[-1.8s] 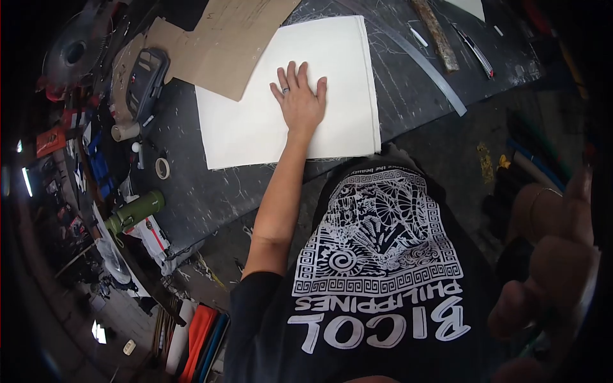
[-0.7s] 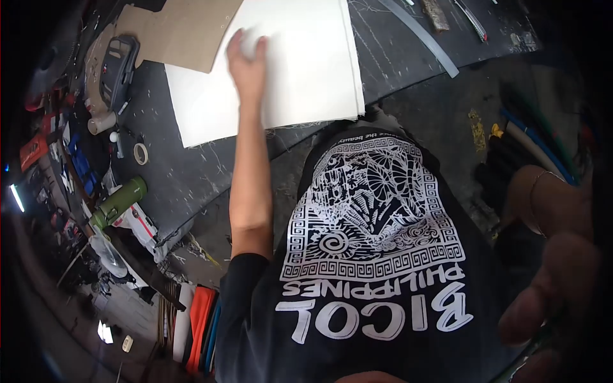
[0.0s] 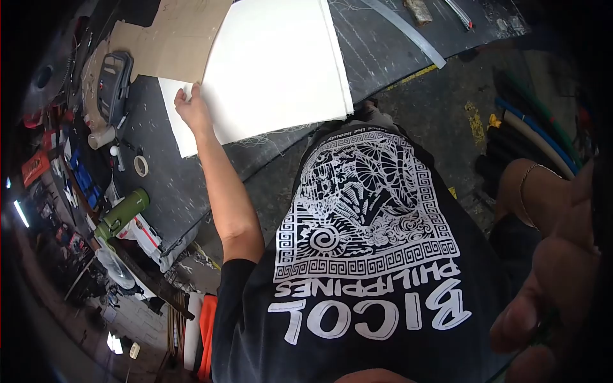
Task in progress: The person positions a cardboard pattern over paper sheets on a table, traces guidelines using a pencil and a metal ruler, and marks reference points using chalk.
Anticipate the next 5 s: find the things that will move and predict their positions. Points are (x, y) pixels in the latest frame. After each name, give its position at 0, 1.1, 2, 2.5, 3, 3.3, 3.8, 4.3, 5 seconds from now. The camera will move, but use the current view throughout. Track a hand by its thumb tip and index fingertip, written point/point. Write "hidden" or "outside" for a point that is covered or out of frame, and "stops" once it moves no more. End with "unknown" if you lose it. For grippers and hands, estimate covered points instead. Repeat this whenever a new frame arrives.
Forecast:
brown cardboard pattern marked M: (182, 36) outside outside outside outside outside outside outside (141, 17)
green pencil: (542, 333) (378, 44) hidden hidden hidden hidden hidden (400, 37) (378, 59)
left hand: (195, 84)/(182, 91) (192, 85)/(194, 87) (200, 84)/(187, 89) stops
right hand: (494, 331)/(495, 323) (389, 60)/(393, 54) unknown

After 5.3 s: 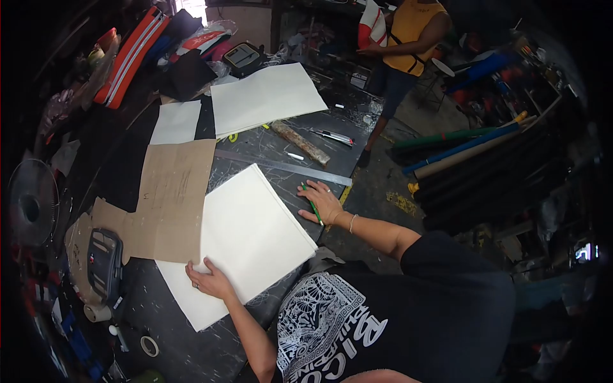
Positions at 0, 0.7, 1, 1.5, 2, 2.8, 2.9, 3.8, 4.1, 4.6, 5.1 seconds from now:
brown cardboard pattern marked M: (173, 199) (172, 200) (172, 200) (174, 199) (173, 197) (174, 199) (174, 199) (194, 228) (197, 227) (194, 222) (218, 241)
left hand: (204, 259)/(189, 263) (208, 259)/(193, 261) (209, 259)/(193, 261) (209, 259)/(194, 260) (210, 259)/(196, 259) (180, 259)/(177, 266) (180, 256)/(177, 263) (191, 330)/(193, 327) (213, 290)/(218, 283) (205, 244)/(212, 242) (226, 298)/(226, 293)
right hand: (301, 213)/(301, 194) (300, 216)/(300, 195) (300, 215)/(300, 194) (299, 214)/(300, 193) (300, 213)/(302, 194) (302, 209)/(301, 194) (302, 209)/(301, 193) (303, 207)/(300, 193) (303, 206)/(301, 193) (308, 200)/(304, 192) (308, 202)/(304, 193)

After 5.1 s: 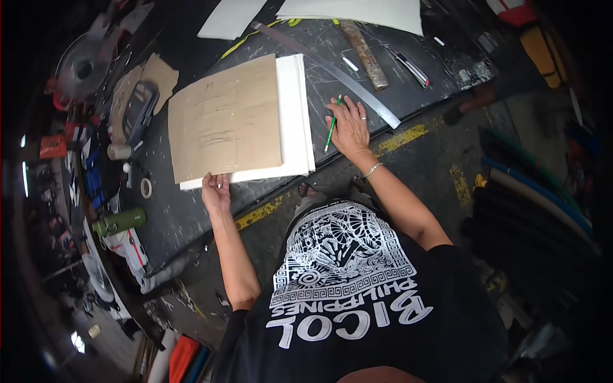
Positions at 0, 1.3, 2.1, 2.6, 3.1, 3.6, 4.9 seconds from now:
brown cardboard pattern marked M: (225, 119) (222, 130) (234, 134) (234, 148) (236, 148) (237, 150) (243, 152)
green pencil: (332, 124) (334, 120) (353, 100) stops
left hand: (209, 173)/(211, 168) (222, 172)/(216, 175) (233, 176)/(232, 176) (198, 183)/(196, 184) (194, 182)/(195, 185) (198, 182)/(182, 190) (204, 170)/(185, 182)
right hand: (329, 118)/(331, 106) (331, 120)/(325, 107) (299, 119)/(302, 118) (294, 140)/(299, 135) (298, 141)/(307, 130) (300, 141)/(307, 124) (304, 142)/(313, 119)

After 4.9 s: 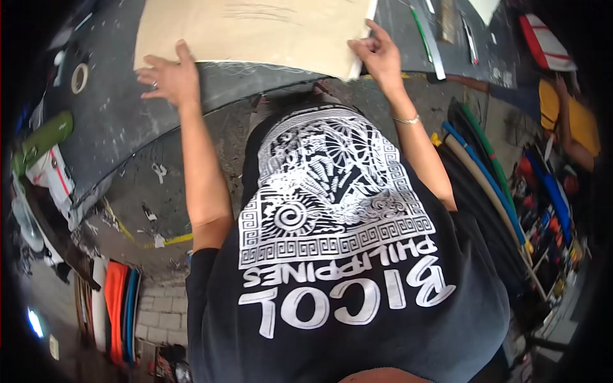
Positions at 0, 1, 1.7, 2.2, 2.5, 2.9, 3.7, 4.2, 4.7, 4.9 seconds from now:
brown cardboard pattern marked M: (254, 27) (250, 22) (244, 15) (250, 3) outside outside outside stops
long metal ruler: (427, 34) (427, 34) (427, 34) (427, 34) (427, 34) (427, 34) (427, 34) outside outside outside
right hand: (350, 44)/(367, 25) (353, 36)/(364, 20) (347, 43)/(362, 29) (348, 42)/(360, 34) (351, 42)/(360, 38) (351, 42)/(360, 40) (389, 38)/(397, 37) (437, 68)/(444, 73) (477, 58)/(463, 53) (482, 52)/(467, 48)

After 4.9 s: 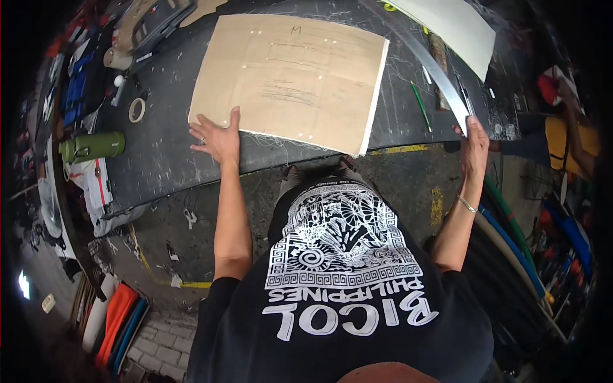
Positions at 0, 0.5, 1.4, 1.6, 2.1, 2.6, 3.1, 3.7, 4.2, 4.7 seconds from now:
long metal ruler: (428, 60) (287, 73) (287, 53) stops
white chalk stick: (426, 76) (426, 76) (426, 76) (426, 76) (426, 76) (426, 76) (426, 76) (428, 71) (389, 89) (313, 136)
right hand: (471, 116)/(459, 116) (379, 88)/(368, 90) (368, 119)/(373, 111) (362, 131)/(373, 117) (354, 131)/(370, 115) (356, 131)/(370, 121) (396, 115)/(401, 111) (431, 82)/(434, 81) (387, 99)/(388, 88) (309, 141)/(311, 134)

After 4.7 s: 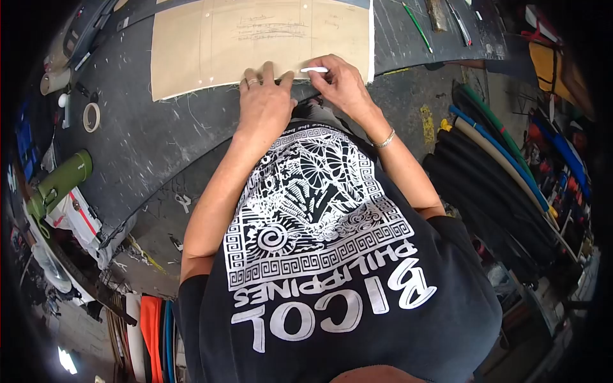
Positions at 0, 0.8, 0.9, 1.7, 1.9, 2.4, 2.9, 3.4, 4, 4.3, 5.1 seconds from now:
white chalk stick: (314, 70) (318, 66) (322, 66) (325, 68) (330, 36) (316, 2) outside outside outside outside (321, 1)
left hand: (290, 102)/(290, 73) (290, 101)/(288, 72) (289, 102)/(287, 73) (288, 101)/(288, 72) (285, 87)/(285, 58) (283, 42)/(286, 11) (282, 34)/(288, 9) (279, 43)/(288, 6) (279, 28)/(287, 9) (278, 35)/(286, 6) (262, 40)/(266, 17)
right hand: (313, 75)/(312, 67) (312, 71)/(314, 66) (315, 70)/(318, 66) (320, 69)/(321, 67) (324, 40)/(322, 32) (313, 5)/(315, 1) outside outside outside outside (318, 4)/outside

